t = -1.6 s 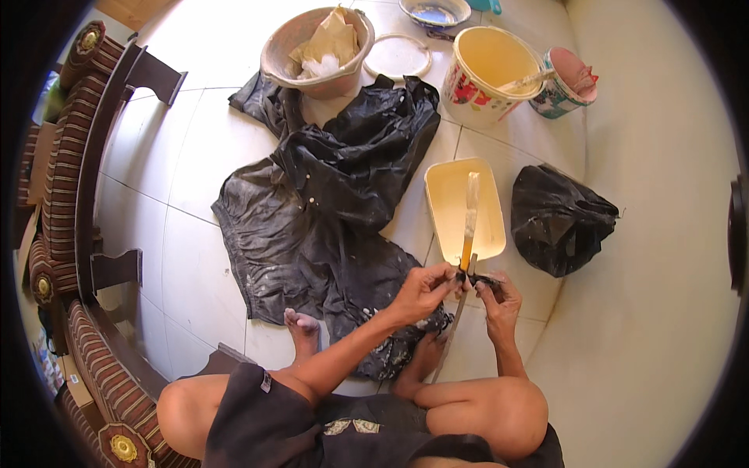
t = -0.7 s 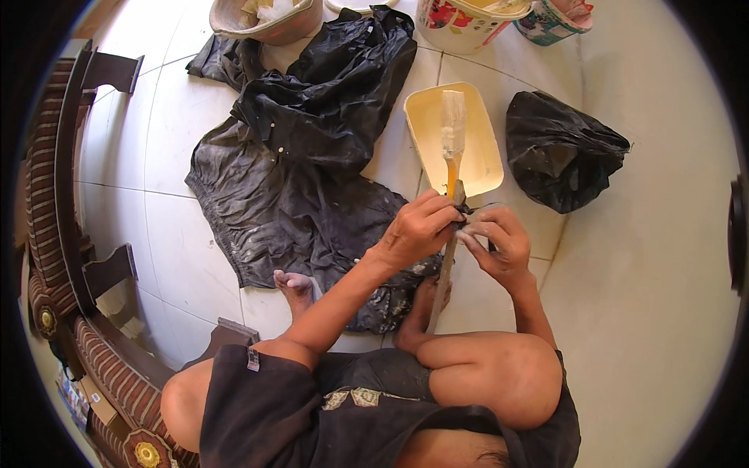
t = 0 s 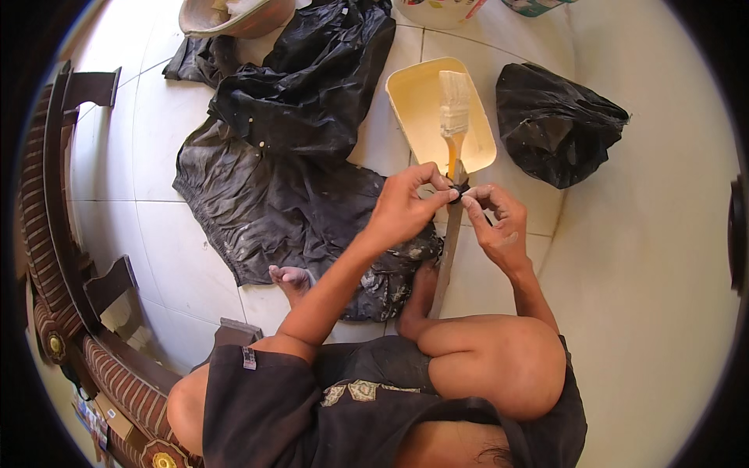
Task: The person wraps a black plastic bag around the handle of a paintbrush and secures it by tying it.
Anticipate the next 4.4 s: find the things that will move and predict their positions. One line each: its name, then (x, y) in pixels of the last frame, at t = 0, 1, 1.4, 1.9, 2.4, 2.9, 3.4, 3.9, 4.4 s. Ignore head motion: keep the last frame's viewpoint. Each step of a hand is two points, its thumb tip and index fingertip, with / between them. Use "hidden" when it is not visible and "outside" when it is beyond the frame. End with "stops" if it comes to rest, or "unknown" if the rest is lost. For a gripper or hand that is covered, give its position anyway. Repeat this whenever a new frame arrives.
paintbrush with yellow handle: (454, 133) (454, 141) (450, 134) (458, 128) (486, 143) (481, 143) (468, 142) (454, 137) (456, 139)
twisted black plastic strip: (459, 191) (461, 190) (469, 193) (478, 196) (481, 212) (474, 200) (480, 208) (462, 193) (458, 202)
left hand: (453, 197)/(441, 194) (446, 219)/(456, 214) (447, 205)/(454, 195) (447, 200)/(449, 200) (457, 217)/(449, 221) (454, 211)/(459, 207) (449, 215)/(448, 211) (454, 204)/(450, 192) (453, 213)/(449, 194)
right hand: (466, 204)/(468, 201) (466, 210)/(472, 195) (461, 205)/(468, 191) (472, 189)/(459, 172) (484, 202)/(472, 189) (478, 207)/(484, 194) (475, 206)/(486, 200) (465, 205)/(470, 187) (467, 207)/(471, 196)

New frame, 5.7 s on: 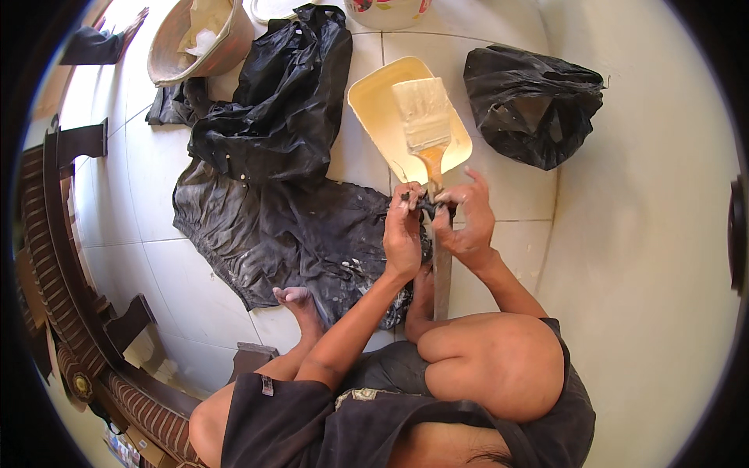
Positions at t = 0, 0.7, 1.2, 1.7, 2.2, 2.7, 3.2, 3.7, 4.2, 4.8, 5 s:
paintbrush with yellow handle: (429, 144) (419, 155) (413, 157) (405, 142) (406, 140) (422, 144) (417, 151) (417, 150) (421, 157) (431, 149) (435, 158)
twisted black plastic strip: (428, 206) (426, 218) (425, 219) (427, 205) (428, 198) (436, 199) (432, 205) (429, 203) (427, 215) (440, 205) (440, 216)
flat wooden stick: (441, 262) (441, 276) (437, 278) (436, 263) (445, 258) (446, 253) (442, 257) (442, 256) (443, 261) (446, 255) (447, 264)
left hand: (406, 200)/(418, 188) (410, 193)/(427, 184) (410, 187)/(431, 188) (406, 184)/(420, 171) (415, 190)/(419, 173) (440, 216)/(425, 187) (443, 217)/(425, 193) (443, 215)/(426, 195) (441, 222)/(432, 204) (448, 218)/(449, 195) (448, 225)/(446, 205)
right hand: (441, 204)/(446, 198) (430, 218)/(432, 211) (430, 215)/(431, 208) (417, 221)/(455, 194) (432, 212)/(446, 193) (451, 211)/(459, 195) (452, 216)/(454, 200) (454, 208)/(455, 196) (459, 218)/(456, 205) (465, 205)/(469, 197) (462, 218)/(465, 205)

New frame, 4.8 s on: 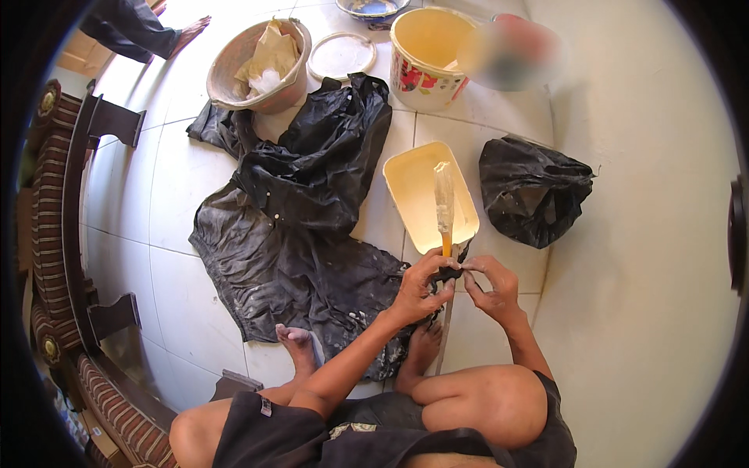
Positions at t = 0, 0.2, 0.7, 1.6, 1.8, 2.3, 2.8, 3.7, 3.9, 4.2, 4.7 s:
paintbrush with yellow handle: (446, 225) (448, 233) (452, 243) (442, 208) (438, 202) (434, 196) (443, 214) (456, 223) (468, 224) (458, 215) (465, 220)
twisted black plastic strip: (447, 273) (446, 282) (450, 291) (439, 255) (433, 249) (434, 238) (451, 264) (457, 277) (466, 281) (457, 268) (467, 272)
flat wooden stick: (447, 316) (446, 324) (449, 327) (449, 338) (443, 335) (448, 321) (449, 320) (440, 328) (445, 332) (445, 322) (464, 325)
left hand: (452, 285)/(455, 265) (450, 291)/(451, 274) (456, 299)/(456, 281) (417, 245)/(422, 233) (411, 242)/(418, 230) (419, 245)/(422, 234) (441, 271)/(442, 258) (446, 280)/(451, 267) (454, 282)/(459, 268) (444, 273)/(445, 259) (454, 281)/(454, 265)
right hand: (467, 275)/(472, 268) (464, 286)/(468, 275) (468, 291)/(472, 283) (454, 267)/(451, 256) (447, 261)/(445, 254) (450, 256)/(450, 246) (460, 274)/(461, 262) (463, 276)/(470, 267) (470, 276)/(473, 267) (463, 275)/(463, 264) (474, 276)/(477, 269)

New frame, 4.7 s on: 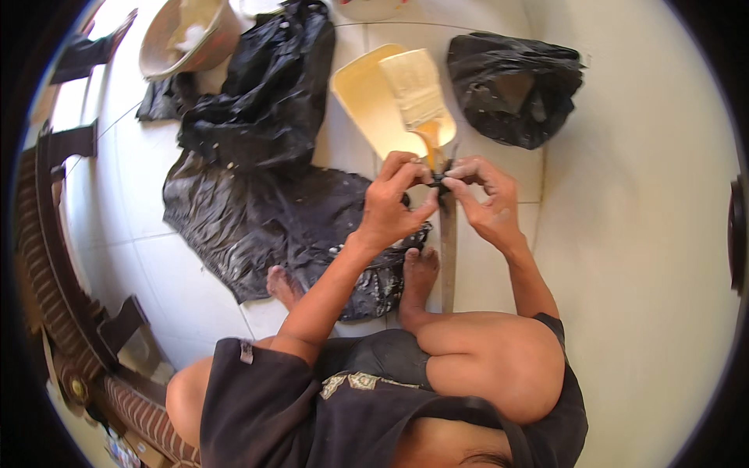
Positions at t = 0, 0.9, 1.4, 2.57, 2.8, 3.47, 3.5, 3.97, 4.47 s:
paintbrush with yellow handle: (426, 122) (426, 125) (429, 130) (411, 121) (427, 125) (442, 132) (436, 132) (450, 128) (445, 131)
twisted black plastic strip: (440, 181) (436, 185) (436, 188) (450, 180) (465, 190) (462, 206) (460, 210) (432, 189) (413, 196)
flat wooden stick: (448, 243) (440, 249) (441, 246) (432, 243) (441, 248) (443, 254) (441, 254) (446, 246) (449, 247)
left hand: (428, 194)/(423, 176) (427, 195)/(424, 181) (430, 196)/(427, 181) (434, 186)/(435, 170) (445, 195)/(447, 176) (448, 220)/(447, 174) (447, 220)/(445, 173) (431, 189)/(462, 186) (436, 183)/(461, 183)
right hand: (449, 184)/(451, 176) (444, 183)/(451, 175) (450, 192)/(451, 178) (467, 172)/(477, 157) (499, 165)/(508, 153) (496, 178)/(491, 179) (495, 187)/(490, 189) (474, 247)/(484, 242) (469, 205)/(492, 206)

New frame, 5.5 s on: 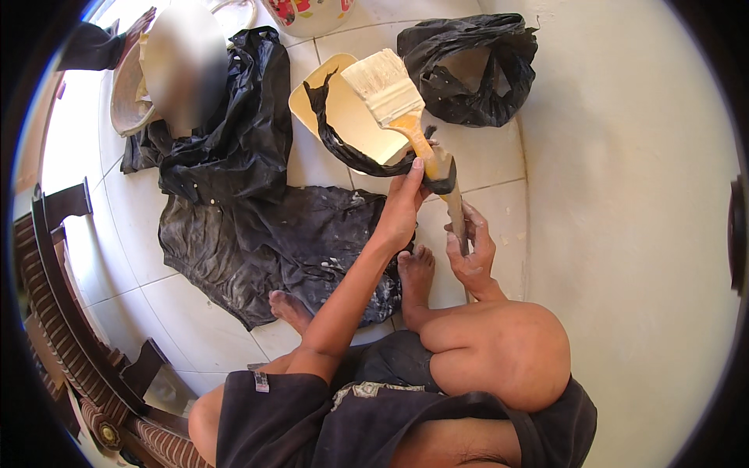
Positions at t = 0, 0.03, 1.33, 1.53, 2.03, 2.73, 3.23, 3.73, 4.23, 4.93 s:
paintbrush with yellow handle: (404, 117) (403, 118) (412, 138) (433, 140) (447, 136) (456, 131) (441, 118) (386, 91) (419, 116) (436, 120)
twisted black plastic strip: (386, 168) (385, 169) (451, 214) (462, 220) (447, 213) (406, 207) (393, 193) (377, 171) (384, 195) (394, 195)
flat wooden stick: (459, 225) (459, 226) (432, 255) (441, 257) (439, 249) (444, 250) (441, 243) (427, 239) (430, 247) (442, 245)
left hand: (414, 158)/(432, 149) (415, 158)/(432, 150) (426, 191)/(427, 166) (440, 187)/(438, 162) (433, 187)/(431, 159) (456, 219)/(438, 176) (438, 205)/(423, 168) (385, 179)/(393, 159) (432, 204)/(416, 157) (445, 208)/(429, 157)
right hand: (453, 233)/(466, 205) (454, 232)/(465, 205) (461, 191)/(481, 154) (446, 181)/(458, 151) (445, 175)/(459, 167) (440, 165)/(459, 164) (426, 156)/(449, 147) (436, 200)/(435, 156) (429, 156)/(402, 163) (435, 143)/(416, 145)

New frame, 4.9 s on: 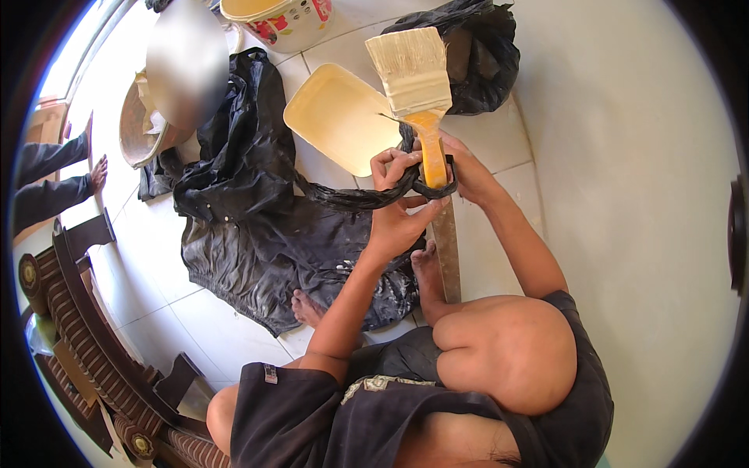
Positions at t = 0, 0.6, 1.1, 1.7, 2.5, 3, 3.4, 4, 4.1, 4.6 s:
paintbrush with yellow handle: (424, 115) (416, 115) (410, 116) (425, 112) (422, 112) (418, 116) (410, 117) stops
twisted black plastic strip: (393, 194) (388, 191) (388, 190) (391, 178) (383, 171) (379, 179) (381, 175) (383, 185) (381, 189) (387, 188)
left hand: (444, 201)/(420, 153) (439, 197)/(406, 150) (441, 196)/(404, 149) (446, 195)/(409, 155) (431, 186)/(390, 148) (395, 169)/(396, 168) (393, 168)/(402, 167) (418, 172)/(409, 171) (417, 171)/(410, 169) (424, 179)/(411, 162)
right hand: (427, 138)/(410, 142) (442, 195)/(426, 149) (442, 192)/(448, 172) (441, 181)/(446, 165) (441, 174)/(431, 145) (438, 179)/(427, 142) (434, 179)/(424, 142) (432, 176)/(422, 144) (432, 176)/(421, 143) (433, 176)/(425, 137)

